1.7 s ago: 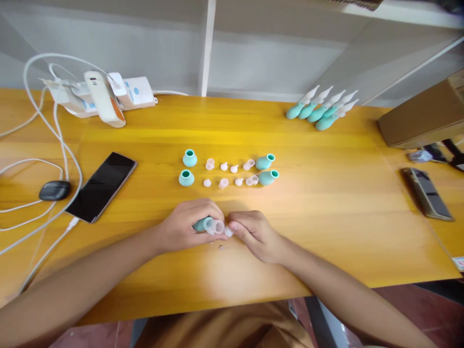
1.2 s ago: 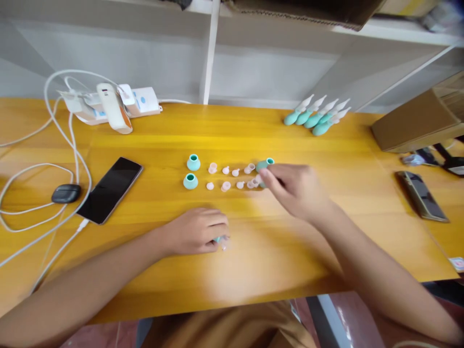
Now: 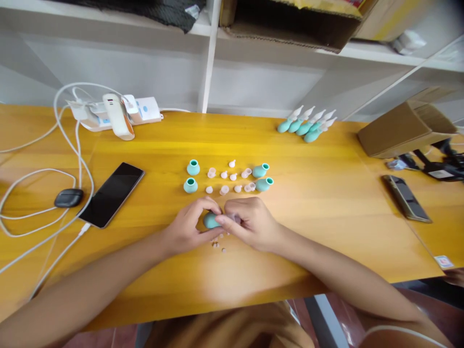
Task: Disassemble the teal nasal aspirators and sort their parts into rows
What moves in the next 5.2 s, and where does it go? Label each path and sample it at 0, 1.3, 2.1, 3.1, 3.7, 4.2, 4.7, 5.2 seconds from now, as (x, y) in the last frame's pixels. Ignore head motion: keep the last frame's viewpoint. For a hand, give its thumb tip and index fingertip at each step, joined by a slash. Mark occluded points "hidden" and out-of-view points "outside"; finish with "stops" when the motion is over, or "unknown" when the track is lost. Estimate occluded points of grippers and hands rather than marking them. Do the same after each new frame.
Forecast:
teal aspirator bulb: (211, 221) (214, 222) (259, 159) stops
clear aspirator collar: (232, 219) (245, 159) stops
teal aspirator bulb: (283, 127) (283, 127) (283, 127) (229, 213) (211, 223) (211, 231) (215, 234) (218, 231)
clear aspirator collar: (292, 118) (292, 118) (292, 118) (250, 201) (220, 223) (224, 230) (226, 235) (228, 233)
white aspirator tip: (298, 111) (298, 111) (298, 111) (263, 193) (231, 220) (236, 227) (250, 217) (222, 161)
left hand: (226, 232)/(220, 216) (229, 244)/(218, 204) (220, 241)/(223, 219) (223, 236)/(223, 207) (231, 233)/(219, 223) (227, 236)/(218, 232) (227, 238)/(221, 233) (231, 246)/(219, 234)
right hand: (217, 217)/(237, 228) (206, 227)/(219, 215) (274, 131)/(282, 143) (268, 189)/(263, 191) (234, 220)/(241, 229) (240, 220)/(246, 233) (254, 207)/(260, 224) (217, 159)/(233, 165)

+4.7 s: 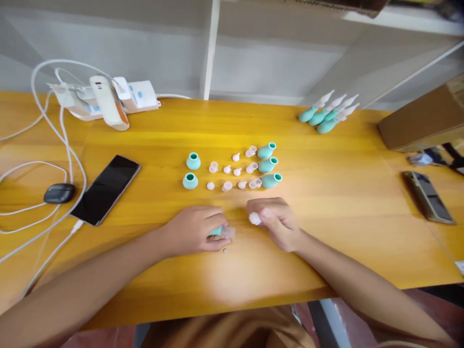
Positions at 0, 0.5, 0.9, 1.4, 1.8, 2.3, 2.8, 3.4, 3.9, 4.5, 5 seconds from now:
teal aspirator bulb: (215, 232) (217, 229) (217, 229) (214, 229) (217, 237) (218, 239) (217, 245) (219, 244) (217, 252) (214, 255) (215, 256)
clear aspirator collar: (228, 233) (229, 232) (228, 231) (226, 230) (231, 237) (233, 238) (234, 244) (237, 244) (234, 255) (234, 259) (234, 260)
white aspirator tip: (254, 218) (225, 153) stops
left hand: (228, 239)/(222, 232) (232, 247)/(220, 233) (231, 243)/(222, 232) (220, 236)/(218, 234) (226, 246)/(223, 240) (224, 246)/(224, 242) (222, 250)/(221, 250) (222, 248)/(222, 248) (223, 251)/(222, 253) (224, 254)/(222, 256) (224, 255)/(220, 257)
right hand: (260, 209)/(266, 226) (219, 151)/(236, 158) (233, 145)/(254, 166) (221, 236)/(233, 238) (228, 245)/(242, 246) (232, 246)/(246, 247) (233, 256)/(251, 248) (230, 254)/(255, 249) (233, 263)/(249, 258) (233, 266)/(250, 258) (235, 267)/(251, 261)

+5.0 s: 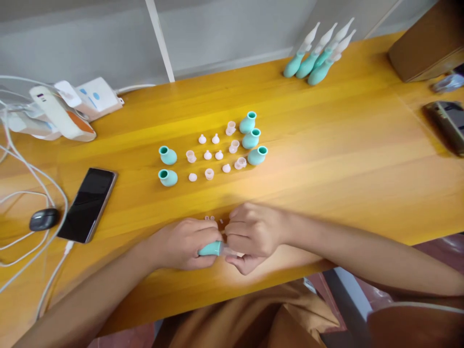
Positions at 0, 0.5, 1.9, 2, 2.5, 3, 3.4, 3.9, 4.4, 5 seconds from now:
teal aspirator bulb: (211, 249) (211, 247) (200, 229) (200, 227) (200, 224) (188, 214) (131, 139) (158, 142) stops
clear aspirator collar: (228, 251) (229, 249) (246, 212) (246, 210) (210, 172) (184, 145) (187, 141) stops
teal aspirator bulb: (318, 75) (318, 75) (318, 75) (318, 75) (318, 75) (318, 75) (318, 75) (318, 75) (317, 73) (225, 244)
clear aspirator collar: (334, 57) (334, 57) (334, 57) (334, 57) (334, 57) (334, 57) (334, 57) (334, 57) (335, 54) (244, 250)
white aspirator tip: (344, 43) (344, 43) (344, 43) (344, 43) (344, 43) (344, 43) (344, 43) (344, 43) (345, 41) (260, 251)
left hand: (215, 249)/(211, 252) (215, 245)/(216, 249) (214, 230)/(212, 226) (213, 229)/(211, 225) (208, 228)/(208, 227) (186, 221)/(200, 213) (137, 138)/(130, 126) (159, 145)/(157, 134) (62, 120)/(93, 116) (238, 248)/(232, 223)
right hand: (225, 260)/(242, 250) (227, 256)/(243, 249) (232, 216)/(252, 219) (233, 213)/(252, 218) (189, 139)/(217, 141) (177, 139)/(205, 134) (317, 116)/(340, 133) (351, 68)/(359, 47) (330, 50)/(340, 53) (240, 249)/(256, 236)

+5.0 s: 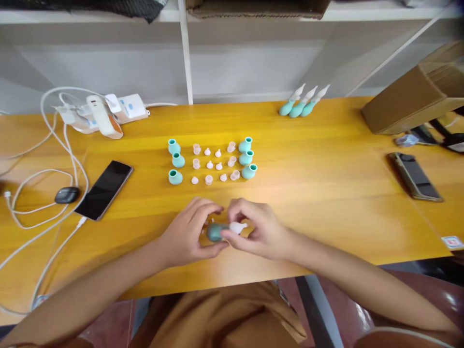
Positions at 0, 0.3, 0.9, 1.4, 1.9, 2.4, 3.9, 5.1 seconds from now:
teal aspirator bulb: (215, 232) (201, 220) (199, 217) (200, 215) (195, 220) (194, 218) (193, 208) (200, 219)
clear aspirator collar: (227, 230) (208, 217) (209, 215) (210, 212) (207, 223) (205, 220) (203, 204) (235, 207)
white aspirator tip: (237, 227) (213, 213) (217, 216) (219, 209) (218, 214) (217, 219) (216, 144) (212, 142)
left hand: (224, 236)/(222, 214) (206, 220)/(210, 215) (211, 222)/(209, 216) (207, 217)/(208, 213) (214, 225)/(210, 221) (205, 219)/(207, 219) (194, 211)/(196, 212) (204, 226)/(206, 211)
right hand: (224, 231)/(238, 224) (214, 214)/(231, 221) (220, 210)/(232, 225) (220, 204)/(230, 219) (216, 222)/(223, 227) (218, 220)/(227, 226) (210, 134)/(231, 138) (226, 187)/(244, 204)

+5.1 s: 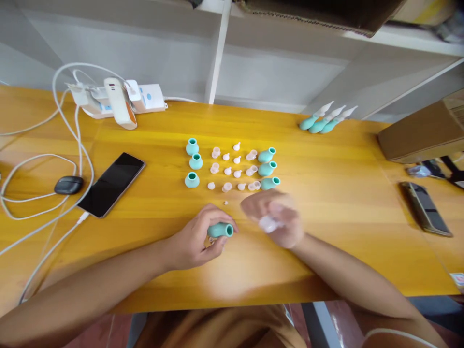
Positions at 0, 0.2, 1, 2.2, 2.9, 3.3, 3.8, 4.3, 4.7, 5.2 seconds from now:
teal aspirator bulb: (220, 230) (215, 216) (223, 217) (266, 141) stops
clear aspirator collar: (269, 224) (268, 152) (251, 142) stops
teal aspirator bulb: (307, 124) (307, 124) (307, 124) (307, 124) (310, 119) (268, 187) (213, 226) (221, 226) (219, 232) (217, 225)
clear aspirator collar: (319, 114) (319, 114) (319, 114) (319, 114) (325, 111) (296, 182) (222, 221) (231, 224) (227, 230) (227, 223)
white aspirator tip: (327, 106) (327, 106) (327, 106) hidden (336, 104) (319, 178) (232, 218) (251, 210) (259, 153) (228, 144)
left hand: (225, 239)/(233, 224) (217, 229)/(223, 212) (220, 231)/(217, 204) (218, 225)/(224, 218) (218, 227)/(226, 221) (230, 242)/(225, 211) (230, 227)/(224, 224) (230, 231)/(233, 227) (228, 231)/(225, 229) (229, 233)/(221, 225)
right hand: (272, 203)/(277, 222) (263, 129)/(282, 150) (258, 137)/(267, 162) unknown

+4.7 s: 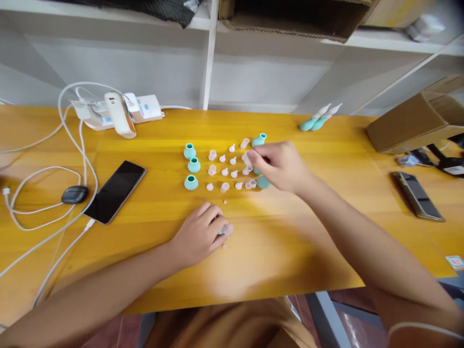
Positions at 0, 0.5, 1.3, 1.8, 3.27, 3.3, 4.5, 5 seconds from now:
teal aspirator bulb: (220, 232) (216, 226) (210, 226) (206, 220) (200, 223) (201, 223) (185, 135) (191, 135)
clear aspirator collar: (228, 229) (226, 223) (222, 224) (218, 214) (210, 143) stops
white aspirator tip: (251, 155) (223, 147) stops
left hand: (228, 229)/(225, 229) (230, 232)/(221, 225) (230, 226)/(218, 209) (220, 215)/(213, 205) (210, 229)/(210, 212) (209, 227)/(210, 211) (235, 250)/(214, 254) (232, 243)/(217, 250)
right hand: (246, 153)/(264, 170) (219, 142)/(230, 147) (226, 222)/(235, 234) (225, 268)/(226, 270) (200, 143)/(220, 142) (201, 144)/(220, 142) (182, 132)/(200, 133) (305, 84)/(292, 68)

